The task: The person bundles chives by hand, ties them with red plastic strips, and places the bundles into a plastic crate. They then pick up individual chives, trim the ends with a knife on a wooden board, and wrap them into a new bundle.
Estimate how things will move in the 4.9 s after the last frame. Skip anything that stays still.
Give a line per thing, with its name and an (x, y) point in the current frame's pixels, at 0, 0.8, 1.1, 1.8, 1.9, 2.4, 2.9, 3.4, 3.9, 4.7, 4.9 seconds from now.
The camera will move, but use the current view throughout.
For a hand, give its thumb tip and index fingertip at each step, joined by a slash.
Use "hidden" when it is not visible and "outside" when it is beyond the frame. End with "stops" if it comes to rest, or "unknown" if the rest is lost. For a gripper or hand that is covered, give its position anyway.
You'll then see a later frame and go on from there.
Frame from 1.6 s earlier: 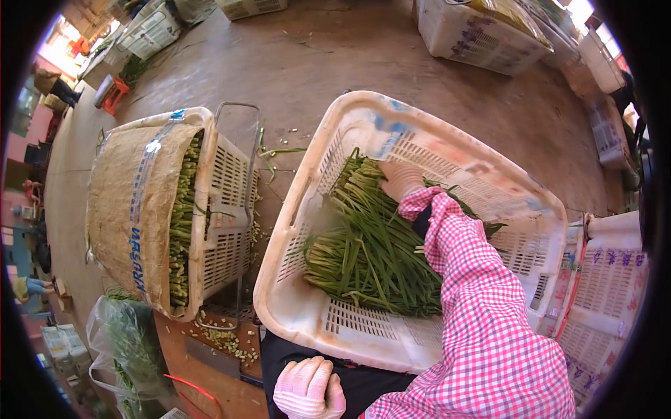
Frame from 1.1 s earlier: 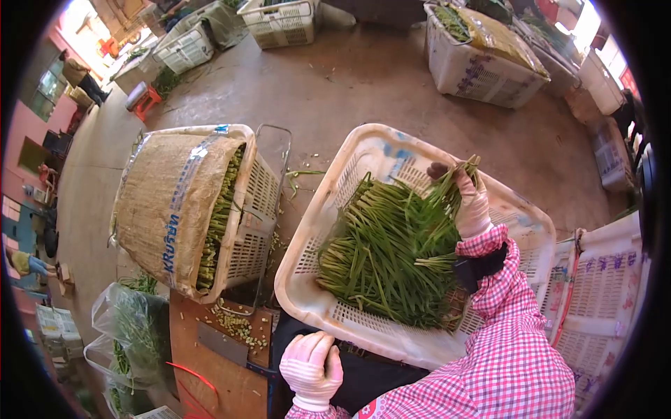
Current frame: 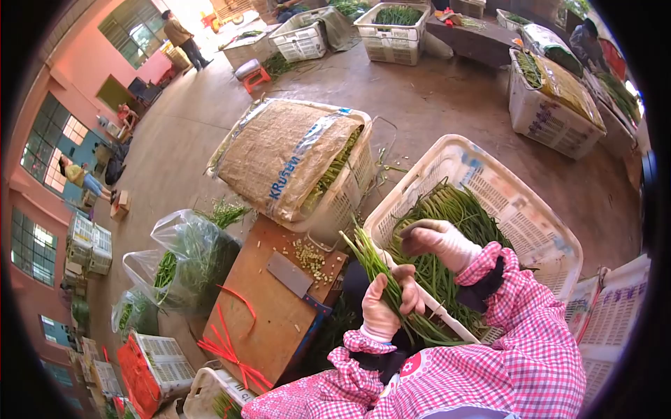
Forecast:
small bunch of chives: (390, 288) (403, 284) (409, 276) (391, 286) (384, 288) (300, 330) (259, 391) (252, 410) (257, 397) (274, 372) (284, 362)
left hand: (376, 276)/(412, 267) (411, 281)/(416, 276) (423, 283)/(425, 280) (386, 277)/(396, 286) (383, 281)/(390, 292) (311, 335)/(315, 341) (260, 396)/(274, 395) (262, 400)/(267, 398) (258, 399)/(258, 394) (278, 371)/(279, 366) (286, 366)/(292, 362)
right hand: (418, 231)/(403, 234) (403, 232)/(395, 222) (403, 222)/(401, 207) (404, 232)/(400, 221) (403, 221)/(402, 212) (408, 201)/(399, 213) (281, 358)/(267, 351) (264, 335)/(261, 322) (343, 384)/(319, 369) (397, 177)/(367, 169) (301, 332)/(304, 316)

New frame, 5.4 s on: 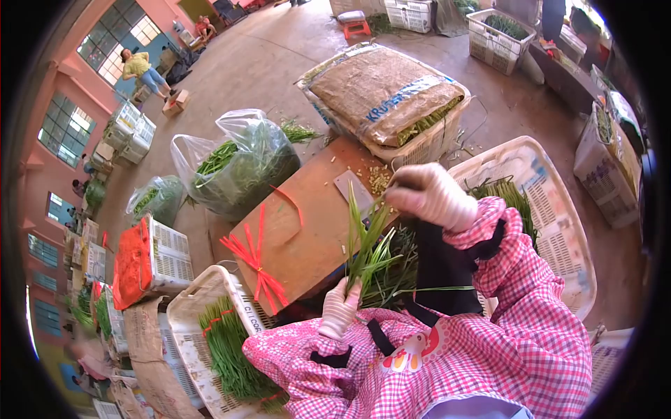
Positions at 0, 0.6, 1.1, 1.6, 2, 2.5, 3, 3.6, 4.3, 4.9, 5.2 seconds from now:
small bunch of chives: (362, 260) (388, 254) (369, 275) (373, 273) (355, 288) (364, 277) (332, 274) (240, 157) (281, 206) (289, 218) (289, 218)
left hand: (359, 283)/(359, 285) (389, 265)/(377, 258) (370, 278)/(381, 281) (293, 278)/(311, 271) (330, 281)/(331, 278) (302, 288)/(305, 286) (303, 276)/(298, 266) (281, 235)/(288, 246) (278, 236)/(287, 239) (278, 247)/(278, 250) (308, 264)/(300, 262)
right hand: (391, 198)/(392, 197) (392, 225)/(403, 231) (372, 265)/(365, 251) (390, 288)/(396, 271) (343, 277)/(338, 266) (377, 281)/(385, 259) (349, 249)/(348, 242) (270, 151)/(266, 136) (315, 235)/(308, 225) (365, 238)/(363, 211) (375, 229)/(370, 208)

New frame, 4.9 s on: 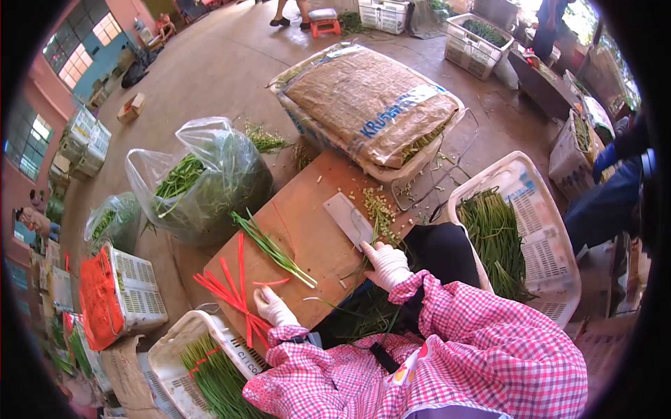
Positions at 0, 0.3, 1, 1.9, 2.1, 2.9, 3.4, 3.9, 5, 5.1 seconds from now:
cleaver with dark handle: (352, 225) (358, 223) (349, 248) (336, 196) (335, 193) (345, 198) stops
left hand: (267, 286)/(265, 287) (309, 307)/(297, 303) (382, 318)/(379, 313) (369, 310)/(370, 325) (371, 313)/(373, 309) (415, 319)/(409, 336) (532, 247)/(523, 262) (510, 225)/(507, 238) (507, 233)/(509, 239) (506, 233)/(508, 238)
right hand: (370, 272)/(366, 243) (378, 261)/(371, 237) (366, 277)/(366, 259) (358, 220)/(352, 208) (361, 211)/(354, 205) (512, 288)/(504, 282) (498, 276)/(503, 265) (523, 236)/(526, 229) (493, 214)/(505, 201) (490, 220)/(503, 201)

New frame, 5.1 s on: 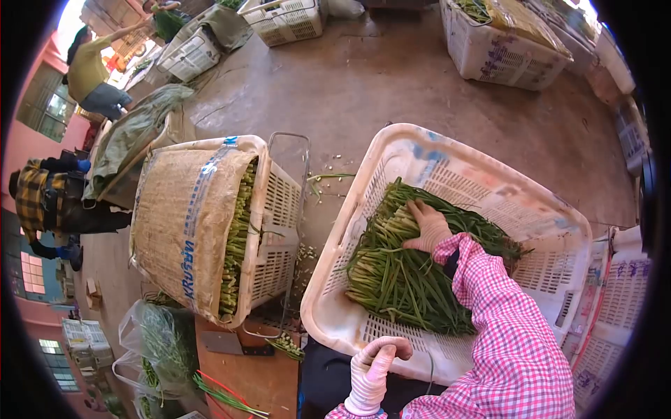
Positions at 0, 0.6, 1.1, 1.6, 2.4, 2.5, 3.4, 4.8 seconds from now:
large bunch of chives: (425, 223) (424, 220) (462, 261) (417, 342) outside outside outside hidden
left hand: (391, 348)/(403, 344) (386, 341)/(398, 339) (425, 322)/(390, 293) (438, 344)/(388, 310) (380, 404)/(378, 367) (380, 404)/(377, 377) outside/(354, 407) unknown
right hand: (406, 243)/(412, 199) (413, 231)/(421, 203) (451, 276)/(459, 246) (417, 375)/(415, 337) outside outside outside/(383, 413) outside

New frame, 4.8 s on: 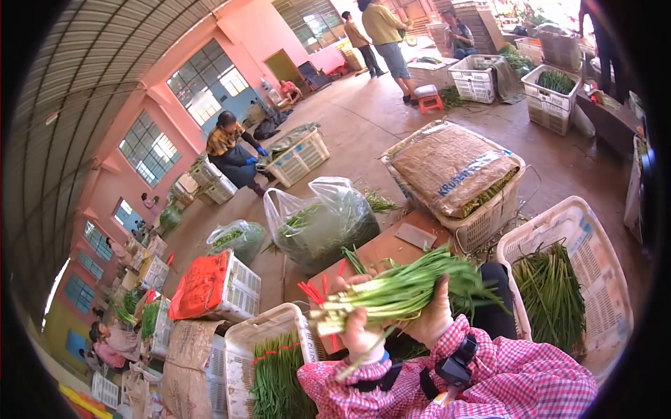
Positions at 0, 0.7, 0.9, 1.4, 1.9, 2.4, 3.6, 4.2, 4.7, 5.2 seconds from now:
large bunch of chives: (398, 290) (447, 235) (413, 201) (386, 225) (401, 221) (367, 266) (320, 344) (322, 347) (306, 346) (304, 337)
left hand: (358, 308)/(338, 280) (381, 308)/(375, 280) (401, 258)/(397, 230) (396, 248)/(387, 233) (405, 248)/(383, 219) (376, 288)/(368, 262) (258, 354)/(263, 346) (261, 357)/(267, 345) (250, 361)/(255, 349) unknown
right hand: (451, 274)/(397, 272) (451, 234)/(434, 226) (405, 233)/(401, 213) (390, 245)/(385, 227) (401, 268)/(396, 254) (386, 297)/(362, 282) (426, 304)/(424, 308) (371, 320)/(370, 313) (481, 301)/(474, 314) (384, 320)/(379, 331)

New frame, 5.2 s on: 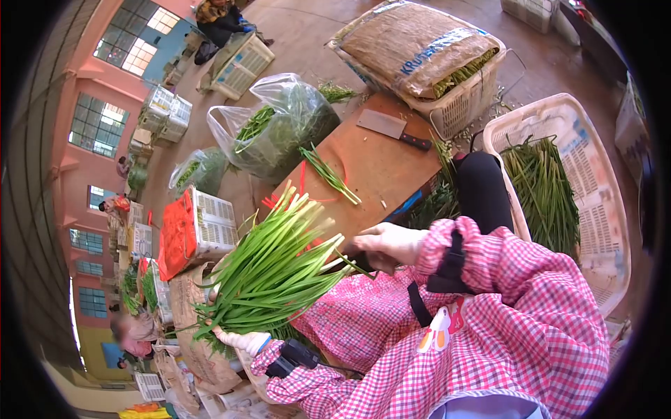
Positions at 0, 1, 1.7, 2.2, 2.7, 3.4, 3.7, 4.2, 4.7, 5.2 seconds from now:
large bunch of chives: (275, 269) (263, 248) (252, 261) (262, 275) (257, 302) (275, 284) (279, 277) (253, 296) (250, 283) (264, 260)
right hand: (355, 242)/(352, 254) (336, 280)/(332, 268) (351, 276)/(341, 259) (352, 267)/(343, 256) (366, 261)/(361, 253) (369, 239)/(364, 232) (372, 228)/(371, 221) (424, 186)/(424, 183) (369, 275)/(357, 272) (351, 258)/(351, 265)

